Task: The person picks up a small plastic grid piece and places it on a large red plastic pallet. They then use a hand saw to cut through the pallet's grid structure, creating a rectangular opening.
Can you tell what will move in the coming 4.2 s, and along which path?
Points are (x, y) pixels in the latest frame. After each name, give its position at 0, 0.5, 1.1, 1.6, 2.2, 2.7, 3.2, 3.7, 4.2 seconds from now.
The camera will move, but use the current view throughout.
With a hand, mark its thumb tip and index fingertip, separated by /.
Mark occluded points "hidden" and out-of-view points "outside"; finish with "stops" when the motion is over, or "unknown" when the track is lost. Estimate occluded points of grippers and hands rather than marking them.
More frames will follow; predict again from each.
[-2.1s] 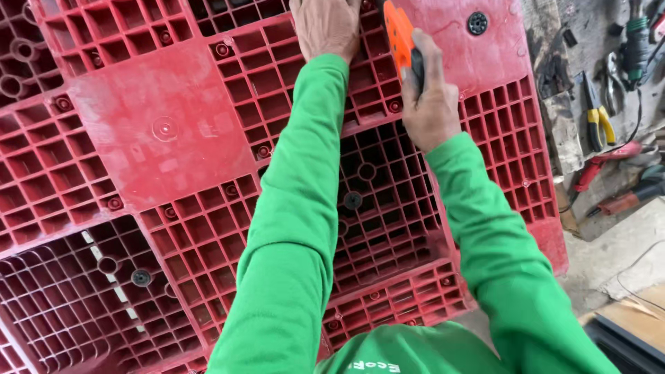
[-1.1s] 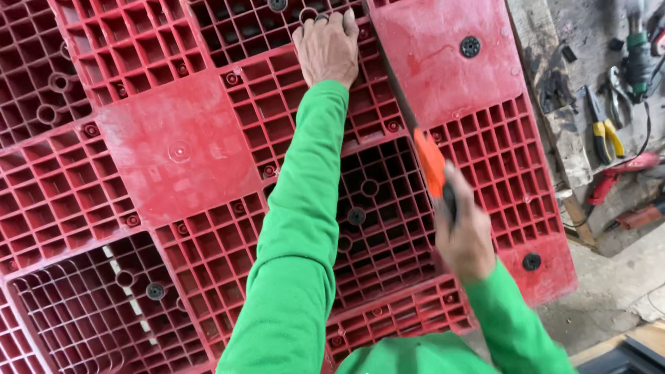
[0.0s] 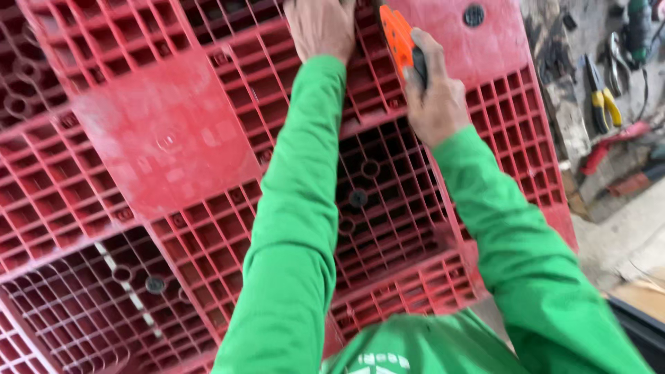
hand saw with orange and black handle: (397, 37) (432, 110) (412, 24) (414, 24) (456, 128) (460, 119) (419, 43) (426, 45) outside
left hand: outside/(339, 8) outside unknown
right hand: (417, 91)/(430, 53) (441, 146)/(456, 111) (433, 86)/(447, 49) (430, 82)/(446, 47) (460, 145)/(475, 100) (470, 143)/(486, 100) (433, 90)/(449, 48) (429, 90)/(448, 44) outside

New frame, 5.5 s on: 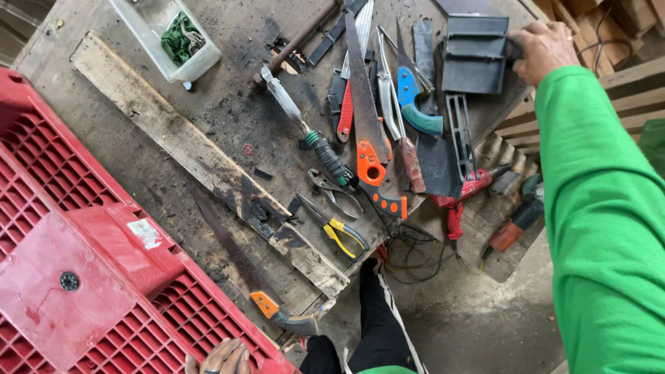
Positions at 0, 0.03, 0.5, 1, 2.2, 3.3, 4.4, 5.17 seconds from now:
hand saw with white and gray handle: (509, 48) (509, 51) (494, 20) (347, 295) (143, 316) (133, 327) (133, 292) (154, 350)
left hand: (246, 346)/(245, 349) (245, 347)/(243, 349) (231, 350)/(228, 340) (234, 357)/(230, 346) (141, 325)/(159, 317) (127, 344)/(143, 339) (139, 281)/(150, 283) (175, 347)/(181, 352)
right hand: (522, 65)/(518, 37) (522, 67)/(519, 38) (548, 59)/(547, 32) (351, 282)/(355, 249) (174, 353)/(178, 317) (181, 360)/(166, 330) (165, 322)/(148, 299) outside/(159, 354)

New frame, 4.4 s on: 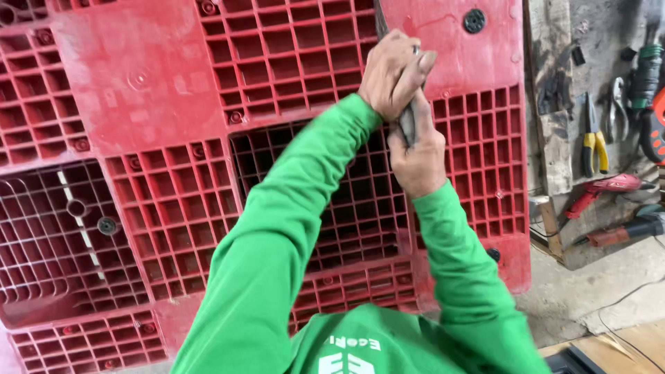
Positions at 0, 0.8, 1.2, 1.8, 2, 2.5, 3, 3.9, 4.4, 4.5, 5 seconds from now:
hand saw with white and gray handle: (397, 78) (424, 170) (422, 161) (404, 131) (403, 88) (409, 123) (414, 157) (419, 142) (420, 172) (427, 167) (427, 159)
left hand: (432, 72)/(417, 83) (484, 193)/(478, 201) (474, 211)/(479, 211) (457, 127)/(446, 131) (452, 121)/(443, 122) (447, 152)/(441, 153) (455, 177)/(456, 179) (450, 166)/(452, 171) (459, 207)/(460, 204) (468, 181)/(460, 178) (482, 181)/(470, 180)
right hand: (400, 140)/(420, 102) (434, 234)/(450, 184) (443, 245)/(456, 194) (426, 195)/(439, 151) (421, 178)/(435, 133) (423, 202)/(438, 159) (431, 232)/(445, 183) (433, 219)/(438, 186) (439, 244)/(449, 204) (444, 239)/(447, 207) (441, 232)/(455, 194)

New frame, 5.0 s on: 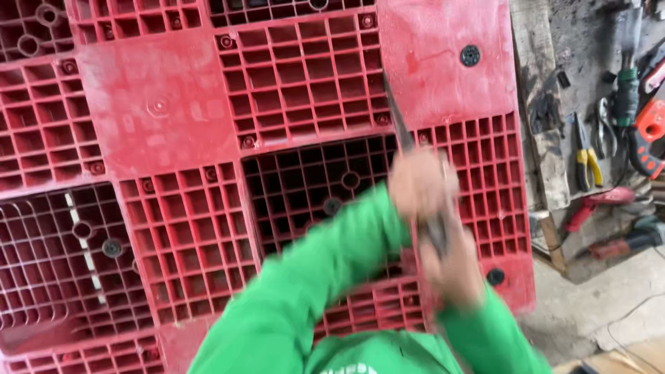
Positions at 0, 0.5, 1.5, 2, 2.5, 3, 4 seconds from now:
hand saw with white and gray handle: (412, 158) (409, 144) (404, 109) (395, 116) (395, 119) (399, 108) (406, 114)
left hand: (463, 175)/(452, 174) (450, 200)/(456, 190) (456, 152)/(445, 150) (444, 155)/(432, 154) (432, 122)/(419, 133) (460, 140)/(442, 144) (373, 37)/(367, 18)
right hand: (428, 228)/(439, 191) (429, 220)/(442, 167) (422, 194)/(430, 166) (411, 199)/(424, 159) (416, 200)/(429, 157) (417, 198)/(432, 155) (408, 170)/(425, 136)

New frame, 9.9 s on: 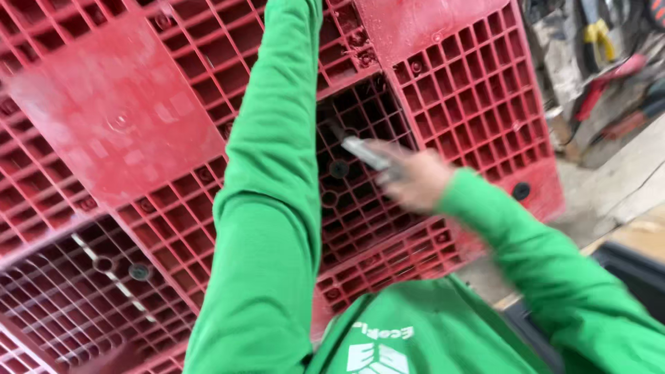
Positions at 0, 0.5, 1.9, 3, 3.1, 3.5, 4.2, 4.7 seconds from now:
hand saw with white and gray handle: (359, 149) (519, 290) (450, 244) (418, 250) (421, 240) (379, 225) (353, 224) (353, 243)
right hand: (415, 176)/(408, 131) (595, 361)/(581, 315) (467, 263)/(447, 262) (437, 264)/(421, 278) (442, 262)/(420, 270) (371, 295)/(381, 257) (362, 300)/(359, 275) (369, 297)/(373, 271)

